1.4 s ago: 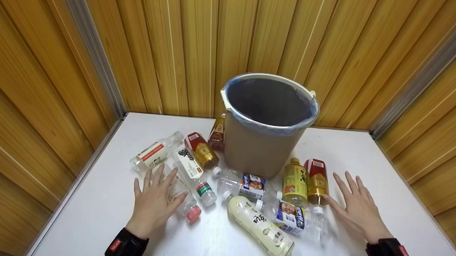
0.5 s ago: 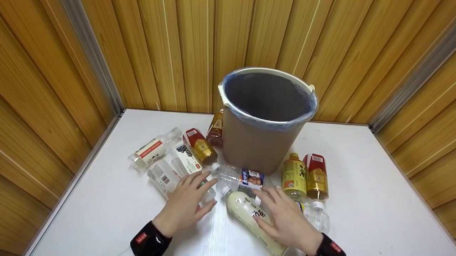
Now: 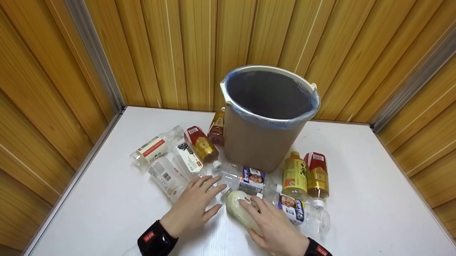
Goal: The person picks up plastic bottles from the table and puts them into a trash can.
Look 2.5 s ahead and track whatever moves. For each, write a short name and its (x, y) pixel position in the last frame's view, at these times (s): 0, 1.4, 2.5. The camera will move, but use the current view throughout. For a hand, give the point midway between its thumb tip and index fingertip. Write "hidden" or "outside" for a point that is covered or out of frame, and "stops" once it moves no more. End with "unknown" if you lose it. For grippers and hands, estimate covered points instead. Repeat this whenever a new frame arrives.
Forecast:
cream milk tea bottle: (253, 218) (263, 205) (285, 128)
left hand: (228, 197) (226, 173) (245, 132)
right hand: (247, 218) (265, 197) (295, 117)

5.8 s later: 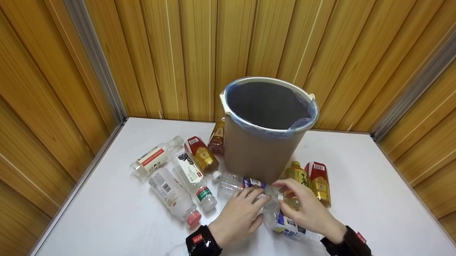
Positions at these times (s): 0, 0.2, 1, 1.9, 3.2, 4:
clear bottle with blue label: (292, 227) (292, 227) (295, 224) (274, 235) (268, 209) (284, 172)
left hand: (271, 208) (278, 213) (276, 222) (247, 221) (235, 181) (243, 140)
right hand: (279, 196) (285, 202) (292, 225) (268, 237) (274, 199) (299, 161)

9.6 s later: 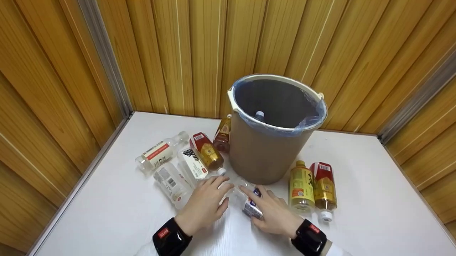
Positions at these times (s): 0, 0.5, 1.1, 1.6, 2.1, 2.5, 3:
clear bottle with blue label: (254, 203) (255, 207) (261, 205) (270, 192) (288, 164) (291, 119) (286, 95)
left hand: (236, 194) (236, 194) (234, 188) (235, 172) (248, 140) (260, 131) (260, 134)
right hand: (249, 205) (253, 203) (262, 194) (275, 180) (296, 151) (302, 117) (291, 88)

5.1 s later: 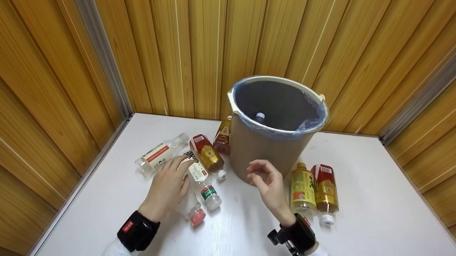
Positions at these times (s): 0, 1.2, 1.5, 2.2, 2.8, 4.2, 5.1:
bottle with pink cap: (183, 199) (181, 202) (195, 215) (230, 227) (229, 227) (247, 197) (259, 195)
left hand: (195, 170) (181, 200) (193, 212) (226, 223) (214, 224) (235, 164) (233, 159)
right hand: (255, 172) (240, 187) (243, 188) (255, 189) (256, 190) (259, 184) (266, 185)

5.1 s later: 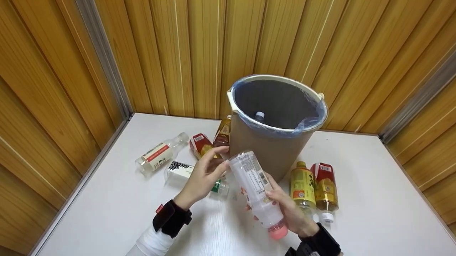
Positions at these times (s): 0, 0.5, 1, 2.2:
bottle with pink cap: (257, 192) (267, 181) (289, 149) (289, 90)
left hand: (232, 158) (234, 144) (248, 125) unknown
right hand: (266, 183) (277, 175) (302, 146) (297, 86)

